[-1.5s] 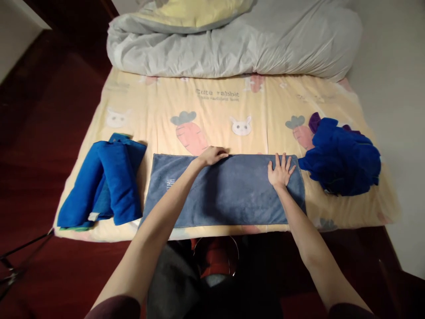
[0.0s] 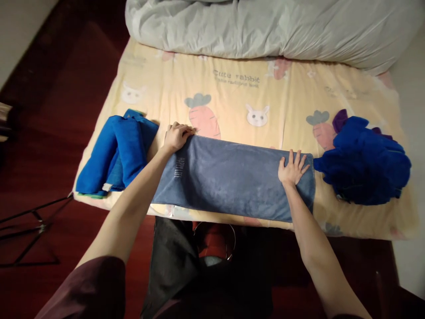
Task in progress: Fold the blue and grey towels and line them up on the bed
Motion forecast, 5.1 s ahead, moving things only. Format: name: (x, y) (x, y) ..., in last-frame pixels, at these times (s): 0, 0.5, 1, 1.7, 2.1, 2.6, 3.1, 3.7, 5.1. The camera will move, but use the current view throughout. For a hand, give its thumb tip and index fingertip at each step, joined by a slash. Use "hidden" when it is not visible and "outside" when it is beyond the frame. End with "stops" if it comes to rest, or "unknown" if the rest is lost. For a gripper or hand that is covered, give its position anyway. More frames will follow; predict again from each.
left hand: (191, 132)/(193, 132) (183, 150)/(180, 136) (168, 209)/(163, 190) (153, 210)/(162, 202) (158, 209)/(167, 202) (155, 213)/(163, 205) (160, 211)/(167, 207) (166, 211)/(168, 208) (233, 222)/(236, 220)
right hand: (284, 160)/(291, 150) (288, 162)/(295, 152) (297, 211)/(298, 197) (305, 214)/(308, 215) (302, 214)/(309, 218) (309, 218)/(316, 217) (311, 217)/(317, 213) (302, 231)/(298, 219) (237, 169)/(235, 165)

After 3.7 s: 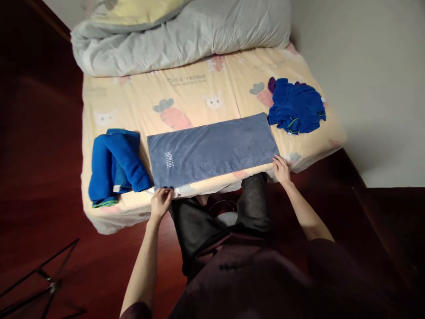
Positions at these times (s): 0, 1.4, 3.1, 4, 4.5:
grey-blue towel with white lettering: (214, 150) (213, 149) (212, 146) (193, 189) (197, 200)
left hand: (172, 191)/(172, 191) (226, 179)/(228, 178) (218, 179)/(222, 187) outside outside/(36, 194)
right hand: (274, 163)/(270, 159) (213, 141)/(212, 140) (200, 108)/(204, 109) (293, 113)/(309, 95) (309, 139)/(307, 117)

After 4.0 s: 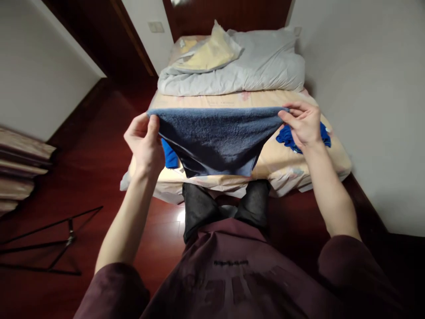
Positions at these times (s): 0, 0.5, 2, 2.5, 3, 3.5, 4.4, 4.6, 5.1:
grey-blue towel with white lettering: (219, 138) (219, 145) (224, 119) (226, 152) (226, 151) (226, 153) stops
left hand: (156, 115)/(156, 114) (155, 118)/(161, 123) (184, 120)/(183, 122) (203, 169)/(202, 171) (200, 170)/(200, 172) (206, 173)/(203, 175) (207, 155)/(204, 159) (207, 147)/(205, 151) (207, 138)/(205, 137)
right hand: (275, 112)/(285, 106) (278, 121)/(284, 116) (265, 116)/(269, 119) (248, 167)/(251, 166) (249, 164)/(254, 165) (249, 169)/(253, 169) (244, 154)/(249, 154) (242, 145)/(246, 146) (240, 133)/(241, 135)

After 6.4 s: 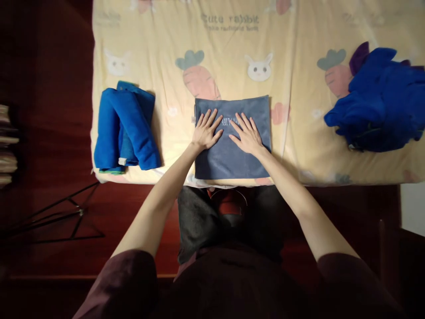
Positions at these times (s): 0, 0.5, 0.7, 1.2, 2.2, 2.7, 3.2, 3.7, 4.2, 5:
grey-blue towel with white lettering: (232, 139) (232, 141) (232, 144) (233, 149) (233, 149) (232, 154) (233, 162) (233, 158) (234, 153) (234, 153)
left hand: (224, 131)/(223, 116) (208, 139)/(202, 125) (207, 166)/(201, 151) (215, 201)/(210, 187) (201, 187)/(199, 177) (199, 186)/(198, 182) (195, 190)/(195, 182) (198, 185)/(199, 180) (198, 177)/(197, 172) (198, 172)/(198, 171)
right hand: (230, 137)/(228, 120) (251, 140)/(253, 125) (256, 159)/(258, 144) (261, 201)/(264, 188) (268, 183)/(269, 175) (268, 182)/(268, 181) (269, 193)/(271, 187) (265, 188)/(266, 185) (267, 179)/(270, 175) (267, 170)/(267, 172)

